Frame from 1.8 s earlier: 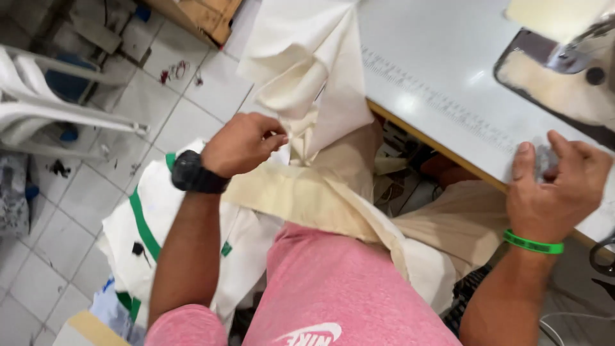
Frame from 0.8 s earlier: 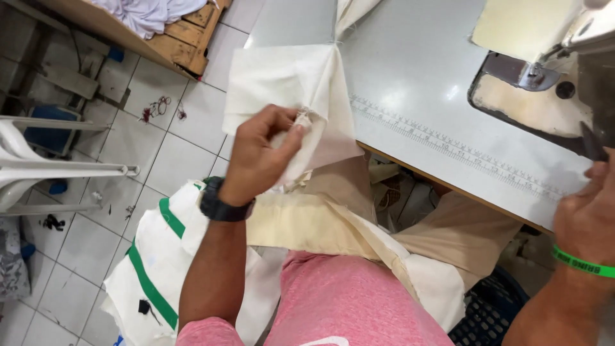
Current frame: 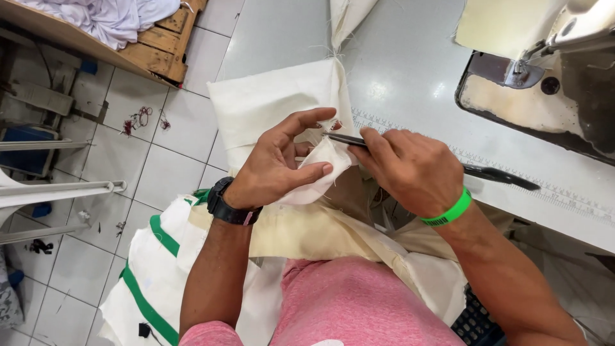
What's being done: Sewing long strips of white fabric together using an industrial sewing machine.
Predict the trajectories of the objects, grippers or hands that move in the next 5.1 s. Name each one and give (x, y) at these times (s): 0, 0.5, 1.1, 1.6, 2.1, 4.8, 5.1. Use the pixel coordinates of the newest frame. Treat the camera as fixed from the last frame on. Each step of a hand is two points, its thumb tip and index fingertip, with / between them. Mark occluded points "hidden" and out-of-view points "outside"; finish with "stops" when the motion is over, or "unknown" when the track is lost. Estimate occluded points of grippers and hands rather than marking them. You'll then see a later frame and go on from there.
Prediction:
black tailor's scissors: (450, 166) (521, 178) outside outside outside stops
long white fabric strip: (315, 175) (233, 185) (204, 268) (226, 251) (301, 212) (325, 60) (322, 78)
chain of joined white fabric strips: (279, 96) (272, 69) outside stops
left hand: (332, 167)/(332, 112) (222, 163)/(211, 158) (159, 286)/(163, 284) (197, 221)/(206, 218) (231, 261)/(271, 222) (243, 145)/(252, 123) (250, 125)/(266, 118)
right hand: (351, 149)/(368, 133) (447, 141)/(462, 116) (595, 150)/(607, 124) (590, 151)/(611, 128) (556, 155)/(596, 135) (488, 177)/(501, 159) (379, 207)/(410, 192)

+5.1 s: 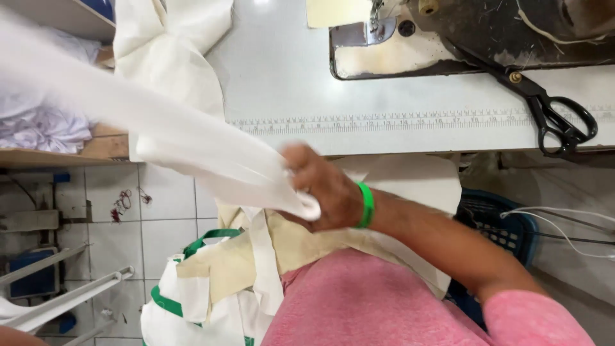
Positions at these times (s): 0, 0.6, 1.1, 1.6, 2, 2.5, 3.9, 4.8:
long white fabric strip: (163, 130) (337, 170) (360, 146) (361, 137) (361, 138) (347, 123) stops
chain of joined white fabric strips: (173, 58) (173, 58) (173, 58) (173, 58) (173, 58) (173, 58) (158, 242) (191, 190)
long cream fabric strip: (293, 245) (293, 245) (293, 245) (293, 245) (293, 245) (334, 250) (291, 261) (292, 259)
left hand: (107, 192)/(125, 181) (307, 140)/(323, 134) (379, 106)/(366, 66) (387, 85)/(371, 37) (386, 87)/(369, 40) (316, 231)/(319, 226) (73, 297)/(45, 300) (124, 212)/(119, 201)
right hand: (277, 209)/(283, 187) (362, 202)/(349, 176) (370, 210)/(358, 205) (381, 191)/(383, 202) (379, 187)/(375, 190) (406, 204)/(408, 196) (368, 243)/(372, 222) (370, 234)/(371, 226)

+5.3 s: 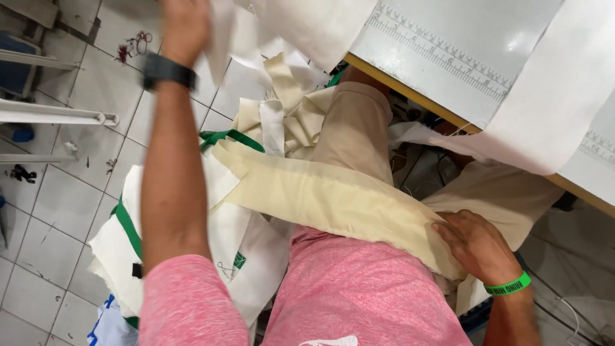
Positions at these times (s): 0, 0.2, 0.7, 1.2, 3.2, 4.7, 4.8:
chain of joined white fabric strips: (274, 34) (291, 49) (254, 26) (233, 14) outside stops
long cream fabric strip: (336, 200) (337, 201) (355, 212) (383, 237) (602, 133) (514, 138) (507, 136)
left hand: (217, 19)/outside (255, 61)/(260, 58) (219, 42)/(227, 37) (221, 65)/(178, 37) (493, 39)/outside outside outside/(614, 18)
right hand: (437, 225)/(437, 216) (439, 228)/(439, 217) (440, 240)/(435, 218) (461, 219)/(458, 199) (535, 236)/outside (465, 241)/(453, 233) (455, 242)/(455, 245)

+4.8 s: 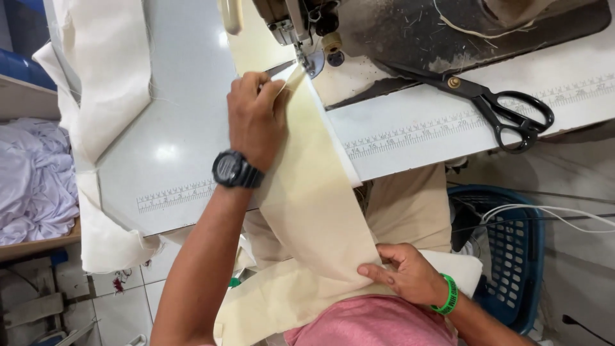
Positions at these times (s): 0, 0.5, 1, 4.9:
long white fabric strip: (342, 154) (342, 154) hidden (315, 201)
long cream fabric strip: (309, 183) (300, 194) (302, 190) (194, 184)
left hand: (282, 89)/(279, 93) (252, 93)/(251, 94) (257, 92)/(253, 90) unknown
right hand: (360, 271)/(368, 270) (371, 281)/(364, 276) (372, 276)/(367, 270) (364, 219)/(370, 217)

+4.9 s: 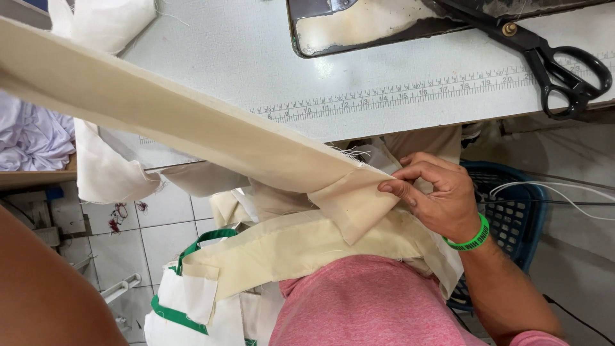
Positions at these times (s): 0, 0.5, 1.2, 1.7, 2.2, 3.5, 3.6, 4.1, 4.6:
long white fabric strip: (336, 156) (275, 120) (275, 118) (368, 175) hidden hidden hidden hidden hidden
long cream fabric strip: (202, 125) (203, 133) (217, 139) (298, 136) (312, 93) (310, 76) (310, 76) (311, 78) (311, 82)
right hand: (384, 183)/(390, 181) (390, 180)/(398, 182) (389, 185)/(394, 184) (363, 263)/(381, 261) (357, 95)/(361, 83) (341, 69)/(356, 51) (340, 68)/(356, 51) (338, 70)/(357, 51) (336, 68)/(361, 51)

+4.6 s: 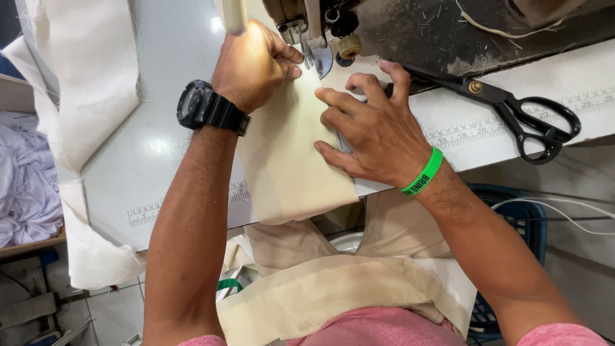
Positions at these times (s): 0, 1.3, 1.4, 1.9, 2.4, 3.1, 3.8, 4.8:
long white fabric strip: hidden hidden hidden (377, 329) outside hidden hidden outside
long cream fabric strip: (293, 154) (306, 189) (314, 227) (311, 290) outside outside (457, 298) outside
left hand: (298, 69)/(299, 65) (320, 263)/(317, 250) (313, 287)/(316, 275) outside outside outside/(283, 331) (434, 316)/(436, 317) outside
right hand: (315, 142)/(337, 126) (344, 270)/(339, 245) (365, 323)/(354, 303) outside outside outside outside outside

